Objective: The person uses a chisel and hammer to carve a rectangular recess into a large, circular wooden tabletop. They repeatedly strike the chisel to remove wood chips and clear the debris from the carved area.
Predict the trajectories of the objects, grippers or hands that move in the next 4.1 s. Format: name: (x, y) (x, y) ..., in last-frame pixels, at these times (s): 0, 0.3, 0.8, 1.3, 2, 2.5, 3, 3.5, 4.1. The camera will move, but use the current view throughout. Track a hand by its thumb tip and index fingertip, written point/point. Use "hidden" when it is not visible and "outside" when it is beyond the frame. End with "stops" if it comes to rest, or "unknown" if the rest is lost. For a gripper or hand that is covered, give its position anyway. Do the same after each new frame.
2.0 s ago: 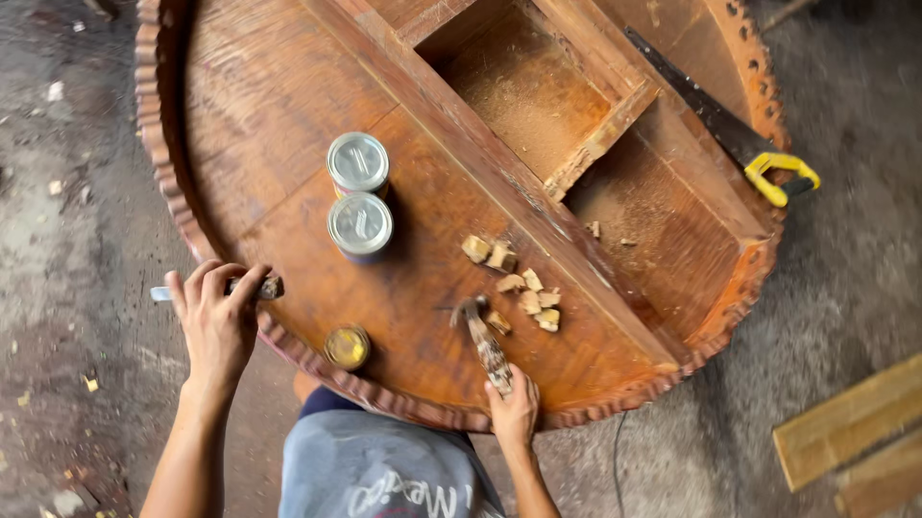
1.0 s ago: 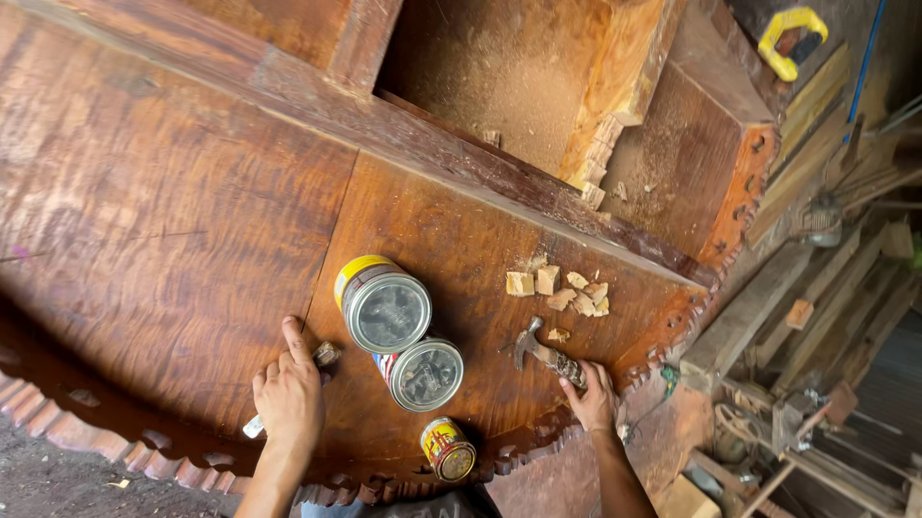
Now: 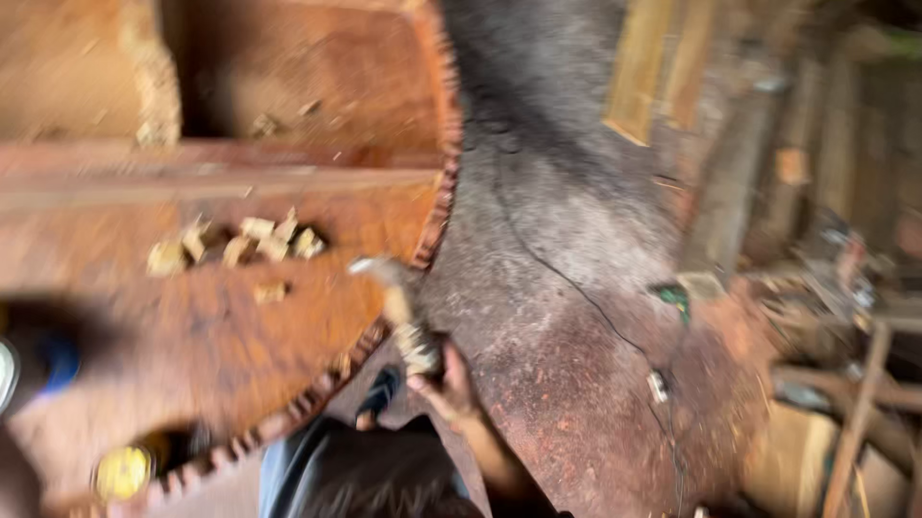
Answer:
claw hammer with wrapped wooden handle: (403, 317) (567, 224) (649, 114) outside outside outside outside outside outside
chisel with worn handle: (203, 263) (329, 177) (485, 107) outside outside outside outside outside outside
left hand: (119, 360)/(70, 363) (353, 192)/(321, 158) (496, 106)/(499, 78) outside outside outside outside outside (341, 3)/outside
right hand: (411, 379)/(418, 342) (552, 280)/(547, 257) (659, 150)/(643, 148) outside outside outside outside outside outside

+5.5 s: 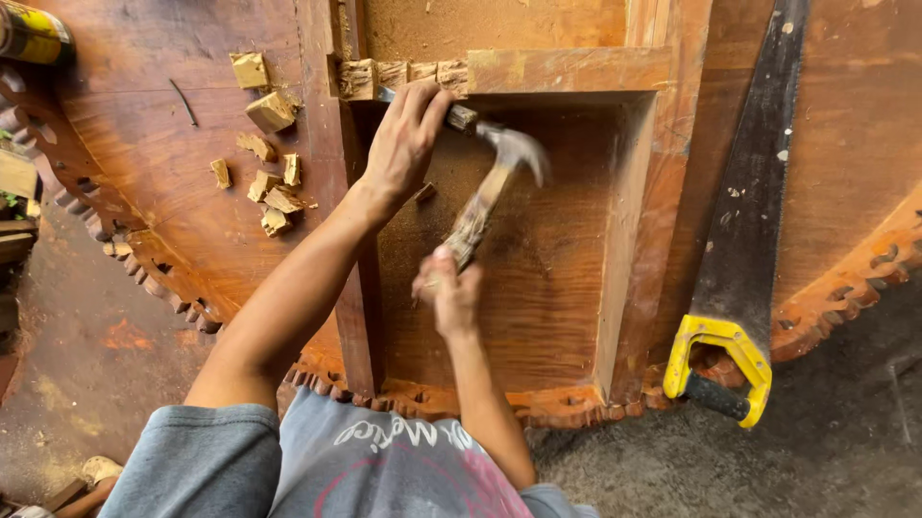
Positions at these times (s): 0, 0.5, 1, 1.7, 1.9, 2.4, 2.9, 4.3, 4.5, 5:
claw hammer with wrapped wooden handle: (480, 209) (551, 220) (532, 207) (528, 196) (527, 194) (514, 255) (538, 275) (522, 256) (483, 242) (430, 224)
chisel with worn handle: (429, 108) (421, 103) (288, 110) (287, 84) (257, 79) (399, 202) (415, 107) (155, 84) (223, 129) (287, 69)
left hand: (413, 126)/(442, 91) (436, 107)/(458, 76) (314, 78)/(309, 65) (360, 72)/(359, 61) (343, 65)/(359, 32) (456, 230)/(454, 222) (447, 106)/(459, 103) (206, 46)/(172, 55) (266, 142)/(231, 107) (293, 45)/(262, 33)
right hand: (495, 258)/(484, 260) (499, 262)/(490, 267) (489, 237)/(505, 236) (491, 236)/(507, 240) (488, 235)/(502, 237) (492, 280)/(481, 272) (510, 302)/(498, 288) (489, 283)/(495, 277) (476, 281)/(510, 271) (438, 252)/(466, 233)

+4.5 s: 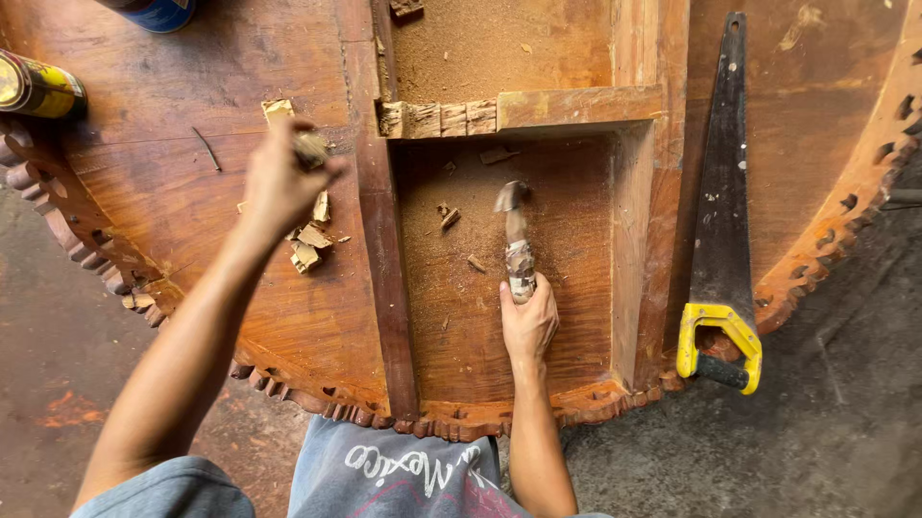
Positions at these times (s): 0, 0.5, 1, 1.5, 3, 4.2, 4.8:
claw hammer with wrapped wooden handle: (517, 248) (482, 231) (465, 190) (465, 190) (407, 232) (510, 299) (504, 297)
chisel with worn handle: (305, 150) (352, 102) (348, 94) (339, 86) (321, 260) (346, 152) (385, 181)
rough ridged wood chunk: (390, 119) (390, 119) (400, 114) (387, 107) (365, 130) hidden hidden
left hand: (346, 161)/(313, 131) (363, 82)/(334, 72) (357, 74)/(334, 73) (345, 67)/(318, 58) (353, 222)/(320, 209) (352, 146)/(334, 143) (393, 180)/(387, 171)
right hand: (506, 286)/(535, 273) (482, 259)/(504, 241) (398, 116)/(416, 116) (383, 110)/(404, 102) (424, 232)/(400, 246) (496, 331)/(531, 306) (499, 334)/(531, 308)

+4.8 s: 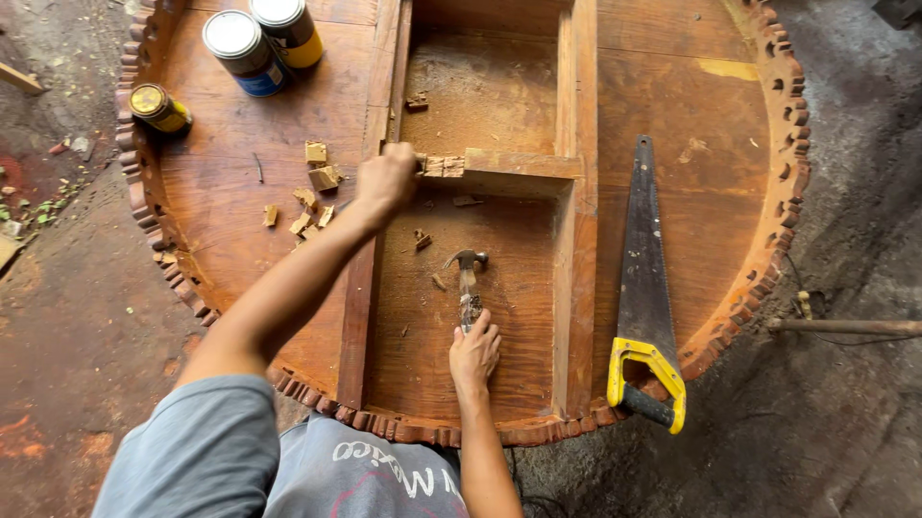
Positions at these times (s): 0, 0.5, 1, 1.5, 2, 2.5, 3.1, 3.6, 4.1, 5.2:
claw hammer with wrapped wooden handle: (468, 288) (466, 282) (468, 275) (471, 278) (476, 275) stops
chisel with worn handle: (396, 167) (260, 220) (263, 218) (271, 219) (283, 216) (351, 205) (355, 205) (354, 201) (354, 201) (340, 213)
rough ridged wood chunk: hidden (266, 204) (306, 192) (311, 195) (324, 201) (362, 189) stops
left hand: (403, 168)/(400, 160) (272, 224)/(252, 216) (292, 193)/(286, 204) (295, 193)/(293, 204) (305, 192)/(301, 200) (375, 212)/(361, 185) (375, 210)/(361, 192) (375, 205)/(361, 189) (374, 205)/(361, 188) (366, 200)/(354, 189)
right hand: (457, 329)/(490, 309) (456, 322)/(488, 301) (455, 311)/(486, 292) (457, 309)/(489, 291) (459, 304)/(491, 286) (460, 275)/(492, 251) (419, 138)/(407, 116) (421, 141)/(405, 129) (424, 155)/(409, 145) (430, 163)/(420, 155)

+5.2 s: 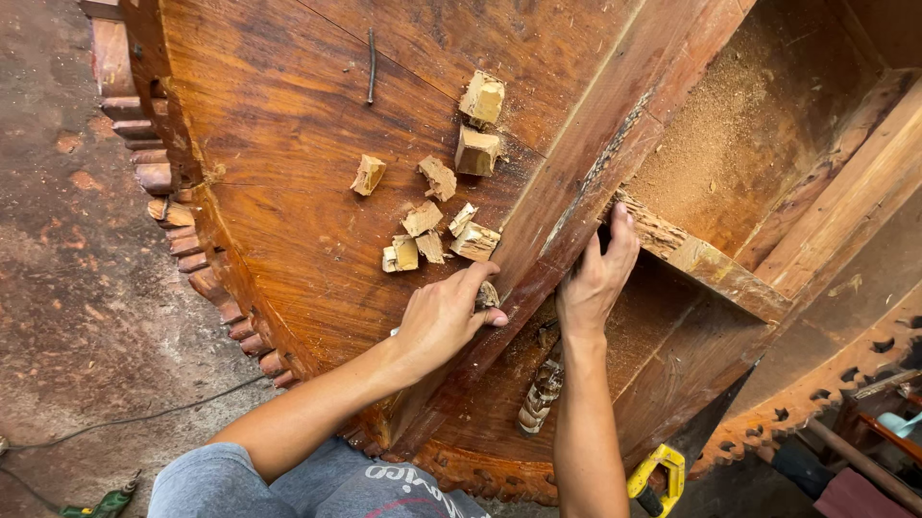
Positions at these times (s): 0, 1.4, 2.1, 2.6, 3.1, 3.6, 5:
claw hammer with wrapped wooden handle: (546, 381) (546, 381) (563, 354) (622, 380) (668, 391) (664, 392) (661, 384)
chisel with worn handle: (458, 307) (489, 303) (530, 333) (673, 281) (661, 254) (659, 267) (667, 256)
left hand: (507, 317)/(490, 267) (515, 321)/(489, 290) (535, 339)/(535, 315) (671, 309)/(711, 301) (659, 266)/(697, 260) (652, 286)/(679, 277) (665, 266)/(705, 255)
right hand: (598, 242)/(590, 216) (543, 385)/(593, 371) (529, 388)/(580, 378) (597, 398)/(582, 391) (650, 412)/(632, 380) (638, 418)/(627, 384) (634, 406)/(621, 378)

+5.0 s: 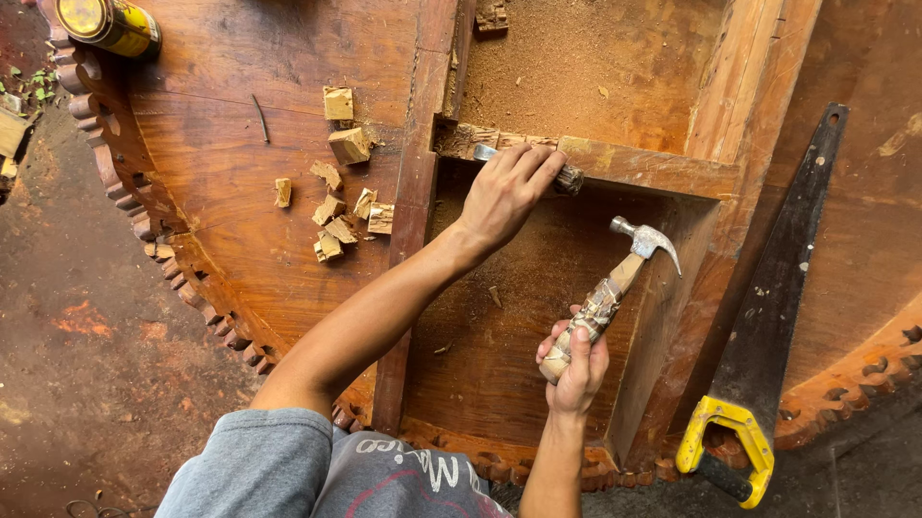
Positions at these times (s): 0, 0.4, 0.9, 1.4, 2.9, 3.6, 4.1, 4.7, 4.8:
claw hammer with wrapped wooden handle: (605, 298) (608, 298) (569, 292) (558, 332) (536, 316) (549, 378) (549, 318) (584, 366) (582, 378)
chisel with worn handle: (527, 167) (522, 167) (482, 182) (474, 187) (459, 183) (466, 178) (478, 174) (481, 201) (476, 208)
left hand: (537, 178)/(559, 150) (532, 181)/(553, 151) (479, 204)/(505, 185) (463, 204)/(487, 185) (464, 208)/(478, 173) (454, 199)/(475, 178) (535, 193)/(505, 203) (495, 259)/(506, 240) (484, 245)/(507, 236)
right hand: (582, 329)/(572, 308) (582, 330)/(573, 309) (541, 330)/(545, 326) (518, 366)/(524, 354) (501, 345)/(519, 331) (500, 369)/(520, 342) (508, 346)/(528, 322) (537, 395)/(535, 395) (541, 405)/(544, 400)

